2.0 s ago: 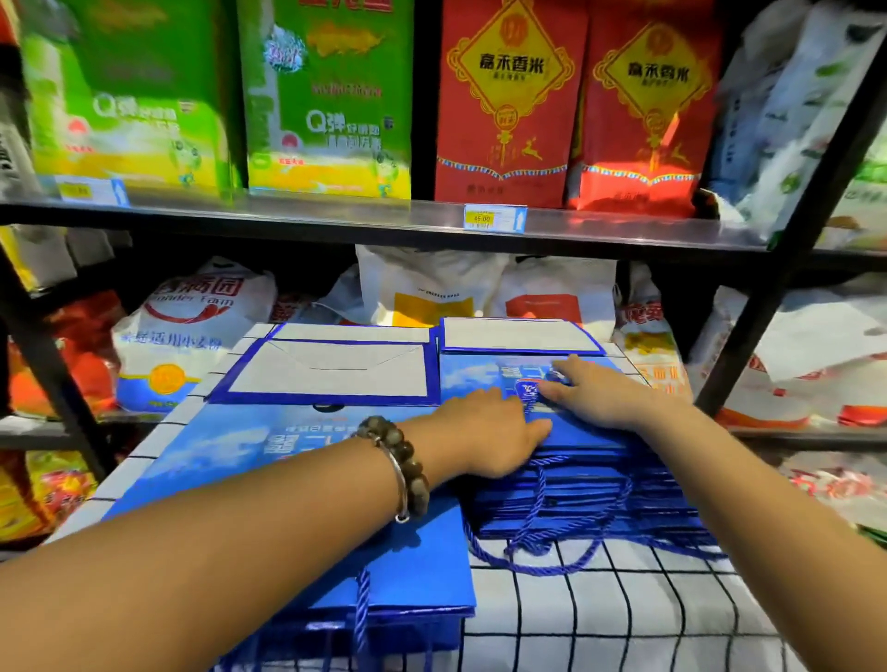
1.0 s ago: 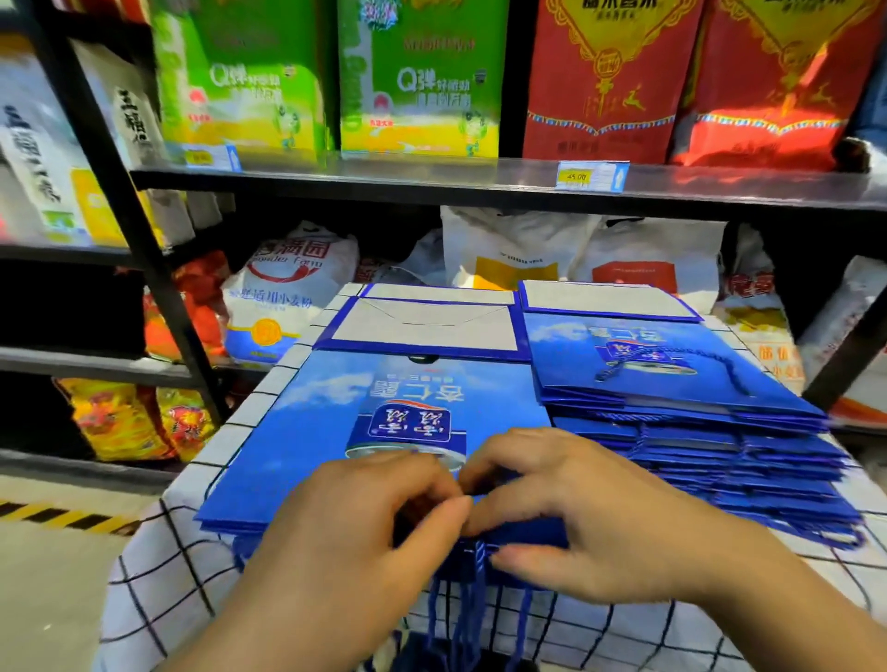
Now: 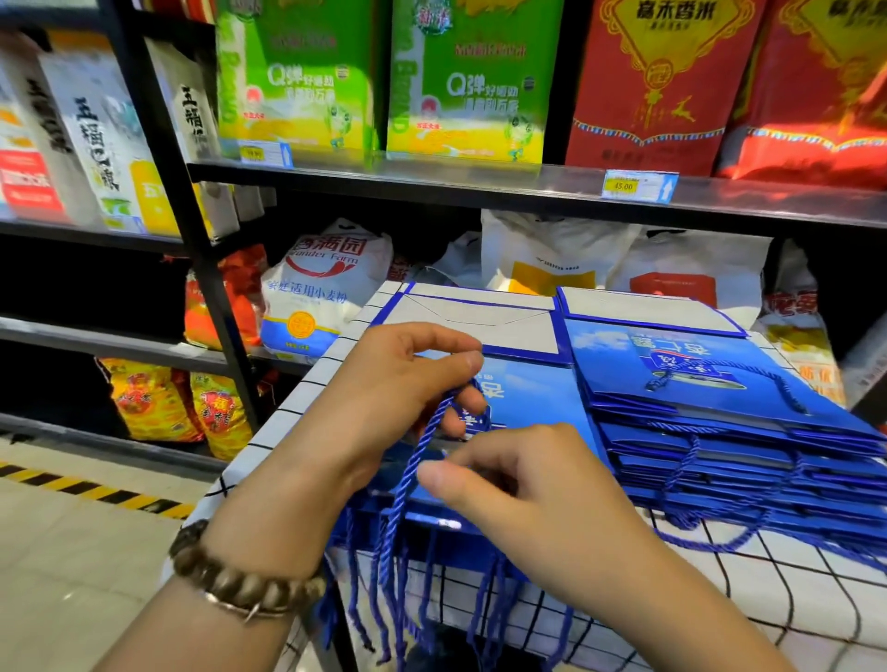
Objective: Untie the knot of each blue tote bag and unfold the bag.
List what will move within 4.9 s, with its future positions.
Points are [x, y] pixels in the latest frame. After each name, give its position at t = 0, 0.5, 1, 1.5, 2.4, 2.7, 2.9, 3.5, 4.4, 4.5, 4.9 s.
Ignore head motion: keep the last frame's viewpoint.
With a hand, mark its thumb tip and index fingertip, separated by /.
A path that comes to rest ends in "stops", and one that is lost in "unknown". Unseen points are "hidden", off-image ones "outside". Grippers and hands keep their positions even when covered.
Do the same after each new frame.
blue paper tote bag with rope handles: [478, 402] [456, 401] [440, 398] [445, 404] [446, 403] [446, 398] [449, 397] [454, 396] [453, 386] [454, 376] [486, 202]
left hand: [481, 354]/[490, 347] [425, 394]/[439, 408] [384, 368]/[368, 372] [334, 478]/[345, 419] [325, 444]/[330, 437] [327, 426]/[331, 433] [335, 418]/[319, 433] [353, 467]/[338, 489] [341, 428]/[339, 396] [325, 414]/[293, 359] [543, 423]/[516, 270]
right hand: [403, 471]/[422, 485] [453, 335]/[468, 379] [353, 436]/[376, 450] [346, 435]/[347, 429] [356, 424]/[345, 415] [347, 433]/[315, 392] [375, 434]/[328, 394] [384, 439]/[346, 398] [349, 438]/[328, 384] [382, 384]/[355, 361] [625, 239]/[621, 238]

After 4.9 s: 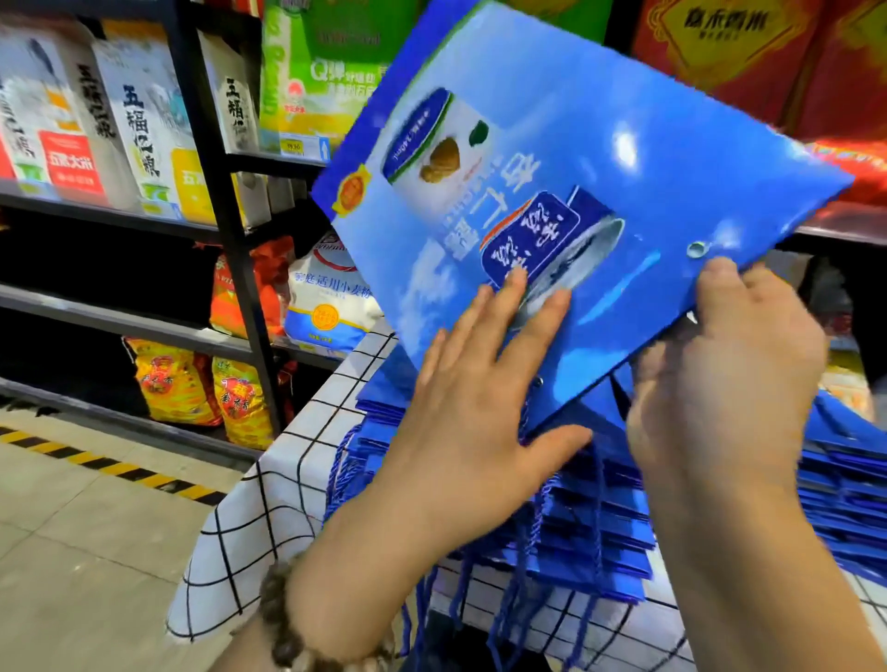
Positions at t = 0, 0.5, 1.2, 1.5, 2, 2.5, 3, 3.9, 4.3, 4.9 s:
blue paper tote bag with rope handles: [547, 208] [491, 372] [495, 367] [522, 361] [504, 369] [498, 362] [500, 363] [499, 353] [506, 359] [493, 389]
left hand: [601, 431]/[581, 278] [465, 472]/[509, 398] [369, 432]/[371, 440] [517, 359]/[511, 311] [533, 370]/[544, 360] [584, 411]/[570, 343] [557, 452]/[551, 408] [548, 441]/[521, 458] [555, 464]/[526, 479] [557, 472]/[531, 446]
right hand: [694, 252]/[696, 251] [608, 380]/[647, 450] [452, 444]/[450, 395] [507, 401]/[468, 445] [568, 362]/[570, 372] [545, 399]/[558, 435] [567, 409]/[609, 451] [564, 414]/[572, 447] [558, 414]/[544, 357] [581, 385]/[593, 384]

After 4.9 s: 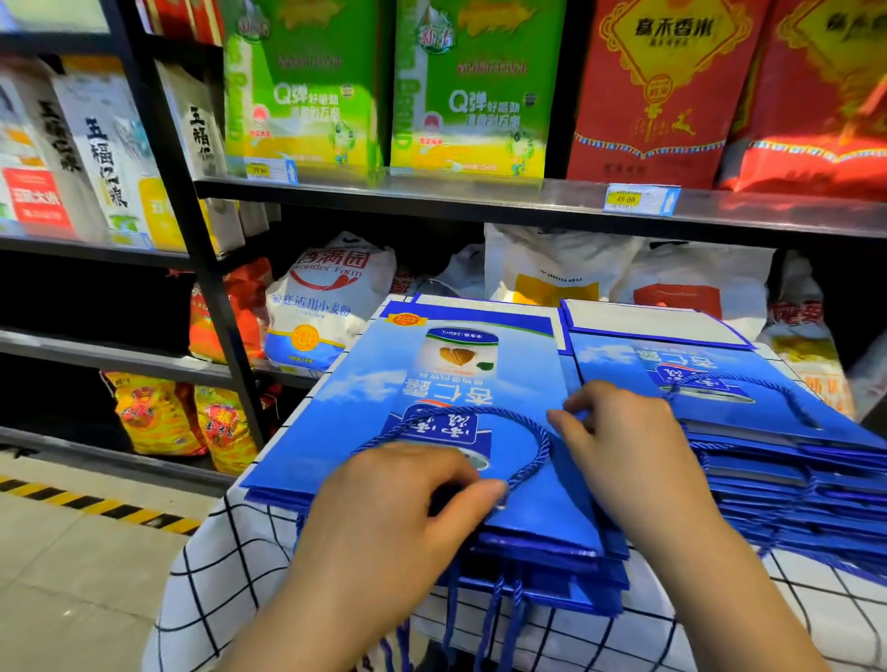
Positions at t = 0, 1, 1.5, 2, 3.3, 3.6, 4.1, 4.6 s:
blue paper tote bag with rope handles: [443, 409] [638, 314] [691, 361] [684, 369] [681, 363] stops
blue paper tote bag with rope handles: hidden [454, 381] [454, 381] [454, 381] [442, 410] [447, 407] [459, 411] [473, 416]
left hand: [513, 489]/[494, 462] [543, 320]/[480, 339] [614, 361]/[578, 339] [696, 418]/[665, 387] [458, 481]/[428, 494] [494, 525]/[468, 511] [494, 510]/[474, 513] [366, 367]/[382, 417]
right hand: [547, 394]/[560, 392] [737, 322]/[796, 355] [788, 386]/[829, 365] [677, 397]/[689, 363] [516, 510]/[503, 481] [508, 487]/[532, 510] [554, 463]/[569, 495] [575, 455]/[588, 483]

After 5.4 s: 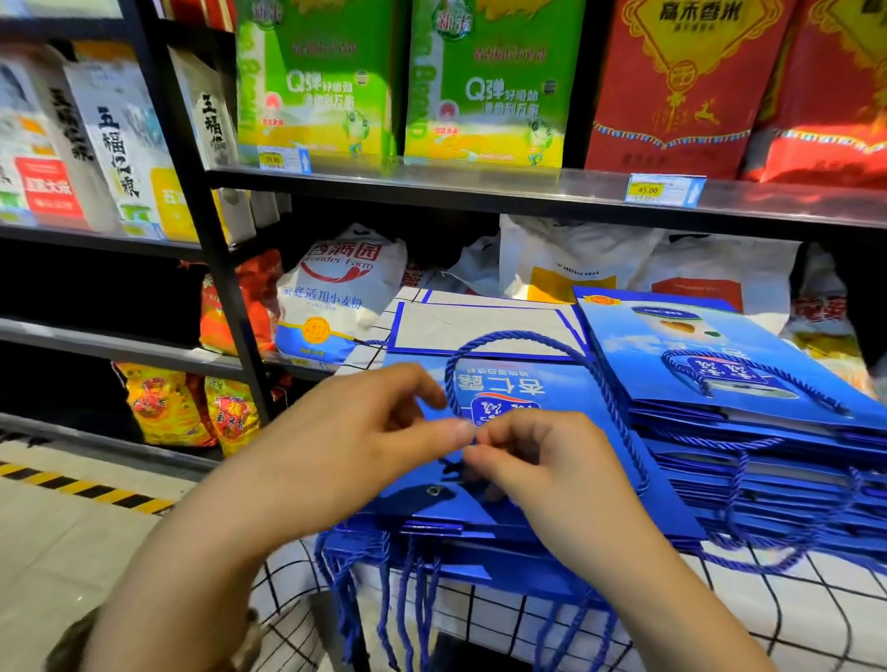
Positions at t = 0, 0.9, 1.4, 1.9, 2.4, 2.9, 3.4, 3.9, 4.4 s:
blue paper tote bag with rope handles: [499, 409] [495, 401] [502, 402] [503, 402] [502, 409] [504, 413] [489, 369] [516, 286] [468, 401]
left hand: [495, 414]/[452, 411] [421, 482]/[406, 422] [440, 471]/[422, 499] [399, 511]/[410, 489] [441, 423]/[418, 414] [437, 401]/[423, 387] [366, 373]/[384, 346] [552, 479]/[526, 316] [513, 518]/[512, 412]
right hand: [459, 446]/[470, 473] [408, 437]/[432, 470] [449, 456]/[412, 451] [441, 456]/[417, 454] [444, 499]/[445, 484] [433, 518]/[436, 493] [465, 386]/[451, 370] [610, 359]/[620, 335] [649, 390]/[652, 428]

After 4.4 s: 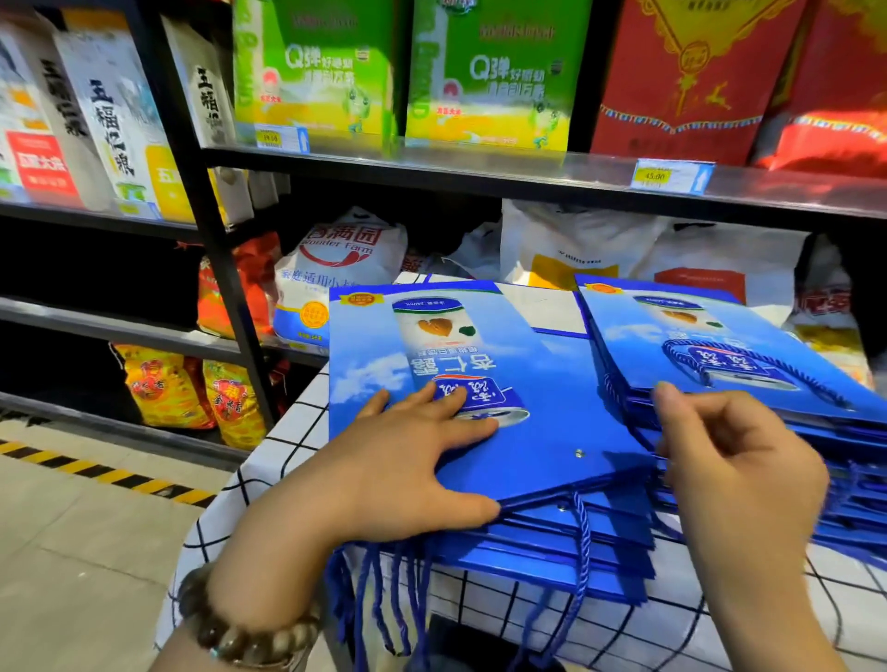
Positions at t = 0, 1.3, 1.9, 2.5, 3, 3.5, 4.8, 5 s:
blue paper tote bag with rope handles: [464, 388] [465, 380] [468, 376] [463, 375] [467, 377] [462, 365] [466, 371] [466, 374]
left hand: [507, 505]/[509, 399] [554, 392]/[549, 342] [602, 429]/[600, 438] [557, 415]/[553, 425] [551, 469]/[544, 408] [525, 419]/[504, 433] [527, 465]/[507, 473] [554, 474]/[508, 471]
right hand: [648, 379]/[651, 418] [533, 415]/[489, 465] [596, 323]/[523, 342] [550, 417]/[554, 428] [571, 417]/[581, 439] [565, 445]/[546, 452] [558, 455]/[520, 384] [546, 444]/[518, 444]

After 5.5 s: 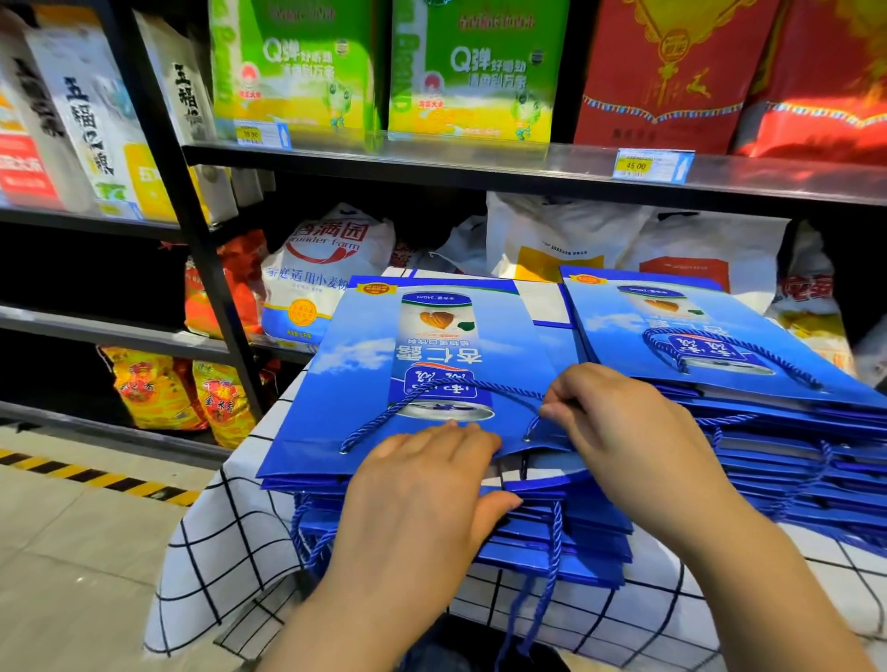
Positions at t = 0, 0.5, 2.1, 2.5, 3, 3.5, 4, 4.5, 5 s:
blue paper tote bag with rope handles: [437, 371] [434, 366] [422, 367] [533, 300] [708, 319] [689, 331] [684, 341] [697, 325] [697, 325]
blue paper tote bag with rope handles: hidden hidden hidden hidden [462, 364] [462, 364] [462, 364] [468, 363] [451, 398]
left hand: [524, 496]/[494, 460] [563, 486]/[509, 466] [447, 430]/[433, 436] [500, 345]/[532, 328] [697, 444]/[716, 398] [796, 435]/[748, 363] [796, 462]/[742, 387] [583, 444]/[564, 417] [509, 462]/[487, 507]
right hand: [531, 389]/[544, 403] [532, 412]/[551, 432] [542, 497]/[507, 388] unknown

